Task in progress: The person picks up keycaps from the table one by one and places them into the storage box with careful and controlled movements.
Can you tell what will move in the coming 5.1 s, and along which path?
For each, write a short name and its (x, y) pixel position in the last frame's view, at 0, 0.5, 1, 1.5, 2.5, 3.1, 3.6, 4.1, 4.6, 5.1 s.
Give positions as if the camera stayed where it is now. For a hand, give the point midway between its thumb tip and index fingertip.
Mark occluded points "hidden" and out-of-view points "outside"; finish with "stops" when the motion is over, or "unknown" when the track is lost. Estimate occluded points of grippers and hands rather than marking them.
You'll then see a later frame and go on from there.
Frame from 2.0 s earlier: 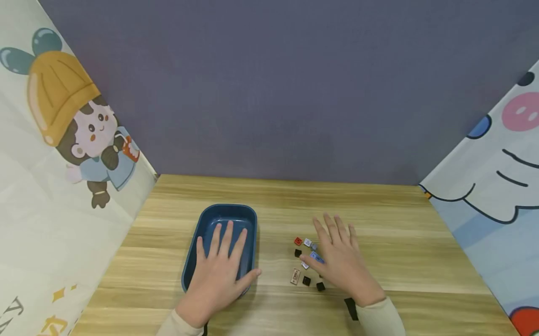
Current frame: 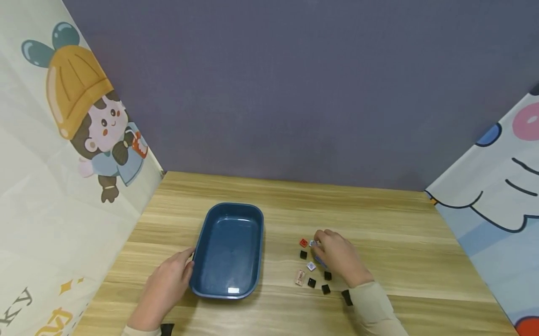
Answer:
gray-blue square keycap: (313, 244) (271, 237) (247, 243) (224, 257) stops
long blue keycap: (320, 261) (320, 261) (320, 261) (320, 261) (321, 259) (323, 260) (308, 247) (252, 244) (240, 248) (242, 260)
right hand: (316, 248) (273, 240) (249, 245) (267, 242) (328, 265) (329, 269) (313, 254) (260, 248) (246, 249) (281, 241)

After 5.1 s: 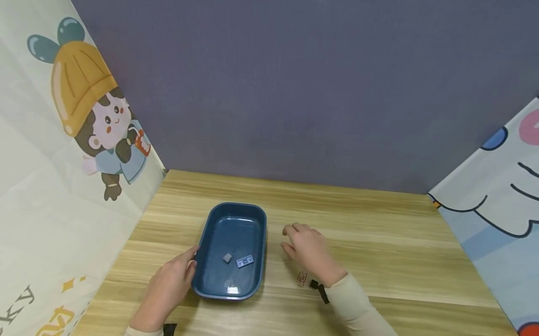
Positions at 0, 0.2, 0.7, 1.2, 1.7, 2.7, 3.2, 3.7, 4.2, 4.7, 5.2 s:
white square keycap: (315, 245) (315, 245) (315, 245) (315, 244) (304, 237) (256, 240) (254, 235) stops
red square keycap: (306, 244) (306, 244) (306, 244) (306, 244) hidden hidden hidden (305, 244) (307, 243) (302, 237) (269, 236)
right hand: (285, 242) (302, 243) (319, 250) (319, 251) (306, 242) (266, 237) (300, 241) (313, 249) (312, 249) (307, 243) (275, 240)

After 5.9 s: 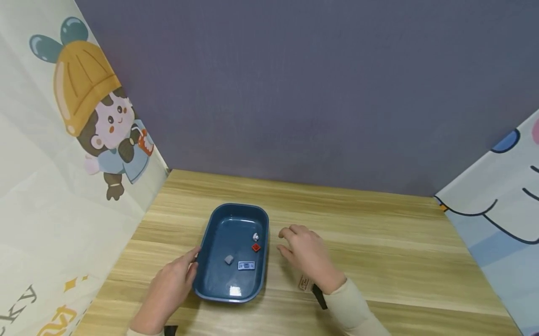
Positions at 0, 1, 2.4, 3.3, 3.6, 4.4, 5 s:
black square keycap: hidden (309, 258) (258, 244) (235, 249) stops
long beige keycap: (304, 284) (304, 284) (304, 284) (304, 284) (305, 282) (307, 282) (281, 260)
right hand: (281, 245) (314, 264) (262, 244) (309, 272) (311, 285) (309, 287) (283, 264)

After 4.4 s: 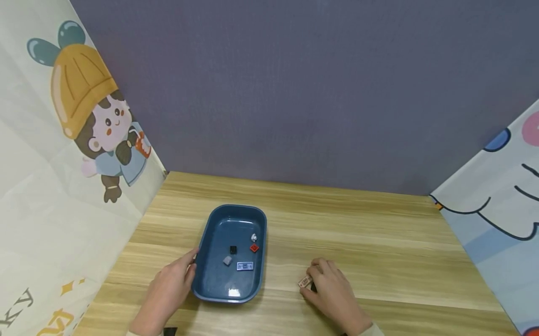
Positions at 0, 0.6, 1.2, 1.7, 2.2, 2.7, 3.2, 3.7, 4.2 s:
long beige keycap: (305, 281) (279, 260) (247, 270) (248, 288) stops
black square keycap: hidden hidden (332, 281) (332, 281) (332, 281) (332, 280) (312, 262) (263, 256) (252, 276)
right hand: (307, 287) (281, 264) (249, 266) (304, 266) (336, 283) (335, 286) (314, 267) (265, 260) (261, 259)

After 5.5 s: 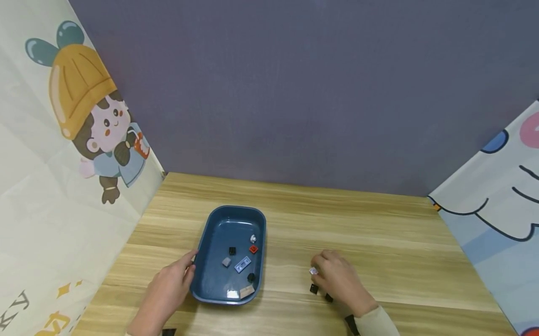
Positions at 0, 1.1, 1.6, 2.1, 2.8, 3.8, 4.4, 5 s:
white square keycap: (313, 271) (315, 270) (312, 268) (312, 268) (284, 252) (233, 285) stops
black square keycap: (314, 288) (314, 288) (314, 288) (314, 288) (314, 288) (314, 288) (314, 288) (304, 275)
right hand: (316, 276) (316, 276) (315, 272) (315, 273) (285, 257) (295, 264) (318, 295) (307, 281)

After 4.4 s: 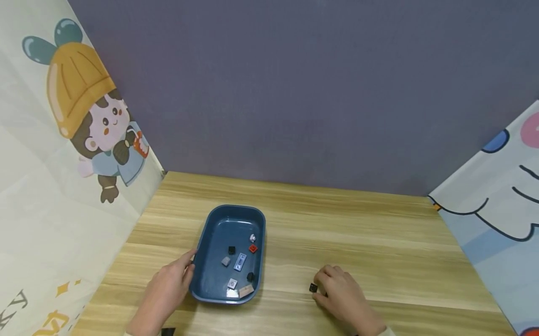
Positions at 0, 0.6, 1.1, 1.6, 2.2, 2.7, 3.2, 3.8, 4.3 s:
black square keycap: (313, 287) (303, 274) (262, 255) (246, 265) stops
black square keycap: (328, 297) (328, 297) (328, 297) (328, 297) (328, 297) (329, 296) (329, 295) (277, 258) (259, 253)
right hand: (317, 294) (306, 281) (264, 260) (275, 259) (329, 286) (330, 302) (330, 301) (278, 262) (257, 258)

